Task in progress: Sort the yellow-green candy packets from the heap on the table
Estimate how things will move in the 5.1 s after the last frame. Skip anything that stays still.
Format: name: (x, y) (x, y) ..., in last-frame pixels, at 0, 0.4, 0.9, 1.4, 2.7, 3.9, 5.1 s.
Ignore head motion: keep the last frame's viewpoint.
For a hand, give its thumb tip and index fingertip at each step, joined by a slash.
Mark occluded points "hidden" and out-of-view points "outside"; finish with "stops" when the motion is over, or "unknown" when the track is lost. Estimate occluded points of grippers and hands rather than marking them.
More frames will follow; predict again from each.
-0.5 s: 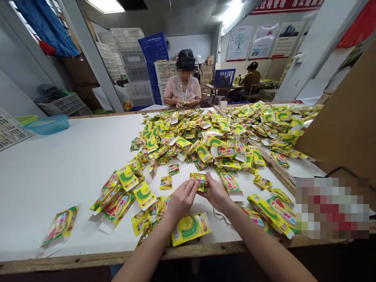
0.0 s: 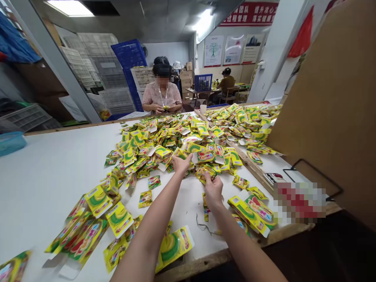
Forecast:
stack of small candy packets: (207, 173) (211, 171) (197, 173) (174, 181) hidden hidden hidden
yellow-green candy box: (181, 155) (172, 165) (170, 195) (169, 198) hidden hidden hidden
stack of small candy packets: hidden hidden hidden hidden hidden (165, 196) (181, 200)
left hand: (190, 157)/(179, 155) (170, 169)/(170, 163) (174, 201)/(165, 188) (174, 204)/(166, 191) (152, 192)/(149, 186) (163, 191)/(162, 191) (175, 207)/(172, 191)
right hand: (206, 170)/(207, 172) (207, 170)/(209, 171) (193, 180)/(194, 173) (172, 188)/(174, 181) unknown

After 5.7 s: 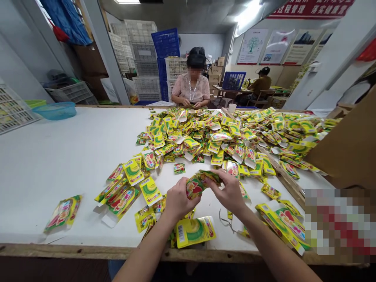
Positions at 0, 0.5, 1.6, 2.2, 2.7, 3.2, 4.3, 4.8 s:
stack of small candy packets: (210, 178) (202, 173) hidden hidden hidden hidden hidden hidden
yellow-green candy box: (194, 186) (194, 186) (195, 183) (295, 109) hidden hidden hidden hidden
stack of small candy packets: hidden hidden hidden hidden (173, 202) (210, 184) (216, 184) (223, 175)
yellow-green candy box: (150, 190) (150, 190) (150, 190) (150, 190) (150, 190) (150, 190) (153, 193) (184, 176)
left hand: (199, 194)/(191, 186) (199, 193)/(191, 186) (195, 181)/(190, 179) (161, 173)/(158, 172) (164, 176)/(163, 175) (181, 172)/(185, 170) (143, 188)/(155, 182) (183, 171)/(180, 163)
right hand: (207, 178)/(205, 174) (199, 177)/(203, 171) (198, 183)/(197, 181) (275, 129)/(280, 123) (171, 209)/(172, 197) (206, 183)/(205, 181) (215, 181)/(213, 181) (222, 174)/(223, 172)

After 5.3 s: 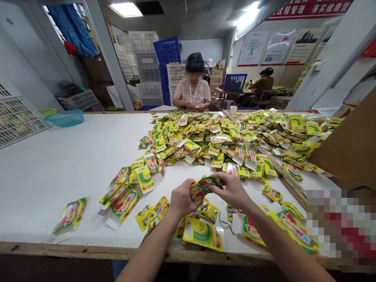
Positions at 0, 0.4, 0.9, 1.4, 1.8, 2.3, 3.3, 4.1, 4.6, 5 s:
stack of small candy packets: (213, 183) (206, 179) hidden hidden hidden hidden hidden hidden hidden hidden
yellow-green candy box: (198, 190) (197, 191) (194, 187) (197, 190) (196, 189) (260, 137) hidden hidden hidden hidden
left hand: (200, 196)/(195, 184) (203, 199)/(195, 189) (202, 195)/(193, 185) (202, 196)/(194, 182) (198, 186)/(192, 182) (196, 185)/(193, 180) (190, 184)/(187, 172) (188, 191)/(181, 178) (183, 189)/(179, 182) (188, 183)/(187, 179)
right hand: (209, 185)/(205, 182) (200, 186)/(201, 179) (198, 178)/(198, 178) (196, 191)/(196, 191) (200, 188)/(201, 184) (270, 131)/(274, 128) (191, 150)/(193, 143) (189, 181)/(185, 169) (201, 182)/(198, 175) (202, 178)/(204, 182)

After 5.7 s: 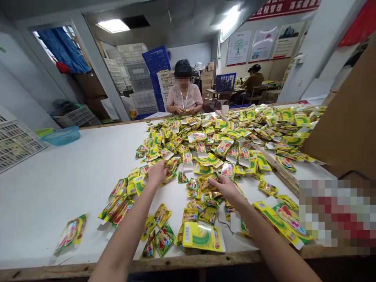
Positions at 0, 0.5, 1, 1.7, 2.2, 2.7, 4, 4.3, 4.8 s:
stack of small candy packets: (210, 181) (211, 178) (201, 185) hidden hidden hidden hidden hidden hidden
yellow-green candy box: (169, 165) (196, 192) (197, 196) (197, 200) (191, 190) (273, 124) hidden hidden hidden
stack of small candy packets: hidden hidden hidden hidden hidden hidden (180, 191) (177, 187) (191, 187)
left hand: (167, 166)/(168, 162) (204, 197)/(193, 184) (201, 203)/(195, 187) (198, 206)/(196, 190) (194, 189)/(187, 188) (179, 184)/(178, 182) (177, 195)/(178, 190) (177, 188)/(175, 185) (192, 188)/(187, 190)
right hand: (206, 178)/(209, 181) (212, 180)/(212, 175) (204, 185)/(206, 182) (194, 203)/(196, 206) (196, 192)/(197, 189) (275, 136)/(288, 128) (191, 195)/(184, 186) (195, 191)/(191, 185) (192, 180)/(193, 187)

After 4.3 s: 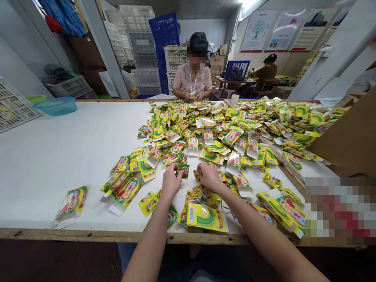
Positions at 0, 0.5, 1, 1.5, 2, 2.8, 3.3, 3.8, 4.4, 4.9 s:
stack of small candy packets: (182, 170) (198, 171) (212, 162) (220, 154) (213, 164) hidden hidden hidden hidden hidden
yellow-green candy box: hidden (171, 157) (178, 149) (197, 164) (199, 170) (195, 167) (195, 171) (295, 109) hidden hidden
stack of small candy packets: hidden hidden hidden hidden hidden hidden hidden hidden (206, 167) (199, 171)
left hand: (182, 170)/(180, 167) (200, 172)/(193, 174) (182, 150)/(174, 145) (196, 175)/(191, 161) (194, 177)/(194, 166) (195, 176)/(190, 164) (200, 180)/(193, 161) (188, 167)/(185, 160) (200, 192)/(198, 180) (196, 167)/(190, 167)
right hand: (199, 176)/(195, 170) (201, 164)/(200, 171) (212, 156)/(212, 160) (221, 155)/(222, 150) (209, 168)/(213, 167) (202, 167)/(201, 165) (197, 171)/(194, 171) (287, 115)/(309, 102) (207, 169)/(205, 168) (204, 168)/(202, 165)

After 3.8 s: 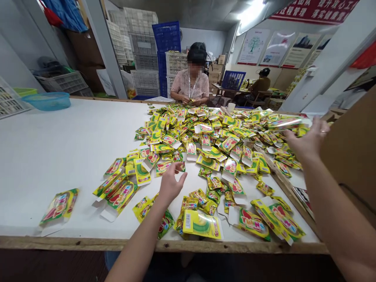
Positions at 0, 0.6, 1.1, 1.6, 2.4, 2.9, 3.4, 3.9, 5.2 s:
stack of small candy packets: hidden (203, 173) (198, 177) (207, 174) (217, 168) (221, 165) (211, 178) (210, 172) hidden
yellow-green candy box: (164, 167) (164, 167) (164, 167) (167, 165) (173, 175) (193, 173) (197, 184) (199, 184) (198, 179)
left hand: (186, 173)/(184, 166) (196, 198)/(195, 187) (195, 174)/(188, 174) (181, 169)/(172, 163) (174, 182)/(166, 167) (194, 184)/(193, 168) (193, 194)/(199, 176) (200, 196)/(202, 180) (202, 180)/(193, 175)
right hand: (280, 128)/(299, 118) (204, 175)/(203, 175) (202, 175)/(201, 171) (204, 174)/(205, 174) (216, 167)/(216, 168) (219, 170)/(220, 164) (209, 180)/(208, 178) (209, 172)/(214, 169) (204, 176)/(201, 179)

